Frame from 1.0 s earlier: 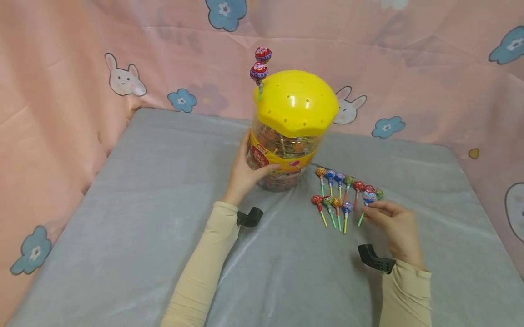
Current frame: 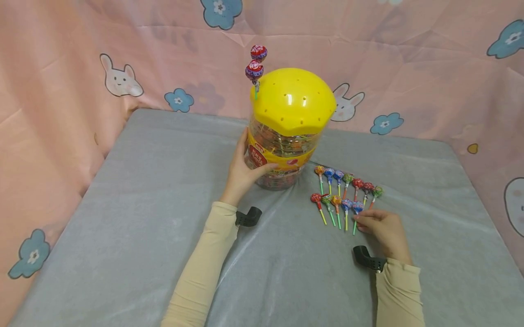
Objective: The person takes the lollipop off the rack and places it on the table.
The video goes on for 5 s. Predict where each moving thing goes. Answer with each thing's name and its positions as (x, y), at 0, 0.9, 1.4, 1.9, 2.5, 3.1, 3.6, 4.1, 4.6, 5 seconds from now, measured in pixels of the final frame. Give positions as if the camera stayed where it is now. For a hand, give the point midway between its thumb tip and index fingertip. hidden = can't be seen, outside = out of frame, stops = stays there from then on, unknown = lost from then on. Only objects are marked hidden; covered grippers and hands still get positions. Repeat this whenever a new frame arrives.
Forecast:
right hand: (361, 214) (363, 216) (363, 214) (363, 216) (363, 201) (353, 154) (328, 118) (293, 96) (269, 77) (261, 74)

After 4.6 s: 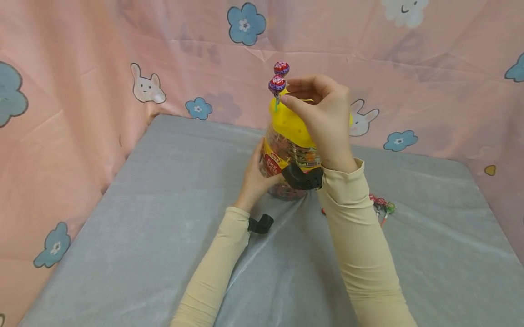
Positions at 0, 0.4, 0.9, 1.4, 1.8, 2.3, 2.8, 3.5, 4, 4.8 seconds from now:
purple-red lollipop with green stick: (277, 89) (277, 88) (278, 88) (286, 80) (299, 83) (325, 97) (351, 121) (374, 155) (394, 187) (389, 223)
right hand: (291, 90) (283, 87) (281, 87) (288, 79) (303, 83) (330, 95) (358, 118) (382, 152) (400, 183) (396, 222)

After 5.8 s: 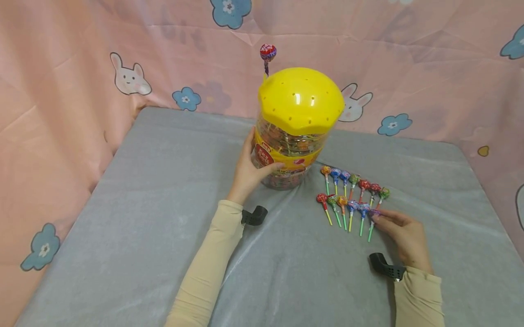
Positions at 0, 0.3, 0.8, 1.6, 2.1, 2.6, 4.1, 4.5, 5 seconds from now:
right hand: (378, 212) (379, 213) (383, 214) (383, 202) (378, 180) (359, 144) (283, 52) (272, 53) (270, 56)

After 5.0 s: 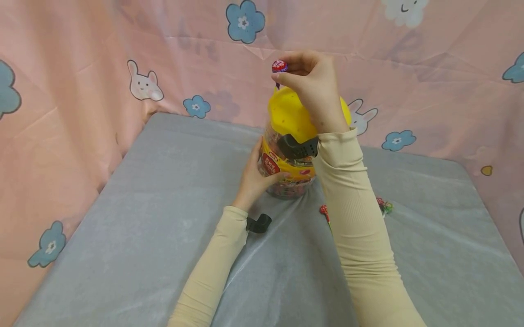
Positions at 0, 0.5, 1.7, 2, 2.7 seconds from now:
purple-red lollipop with yellow stick: (279, 69) (290, 63) (407, 163) (417, 181) (403, 225)
right hand: (282, 70) (294, 65) (414, 161) (425, 178) (409, 222)

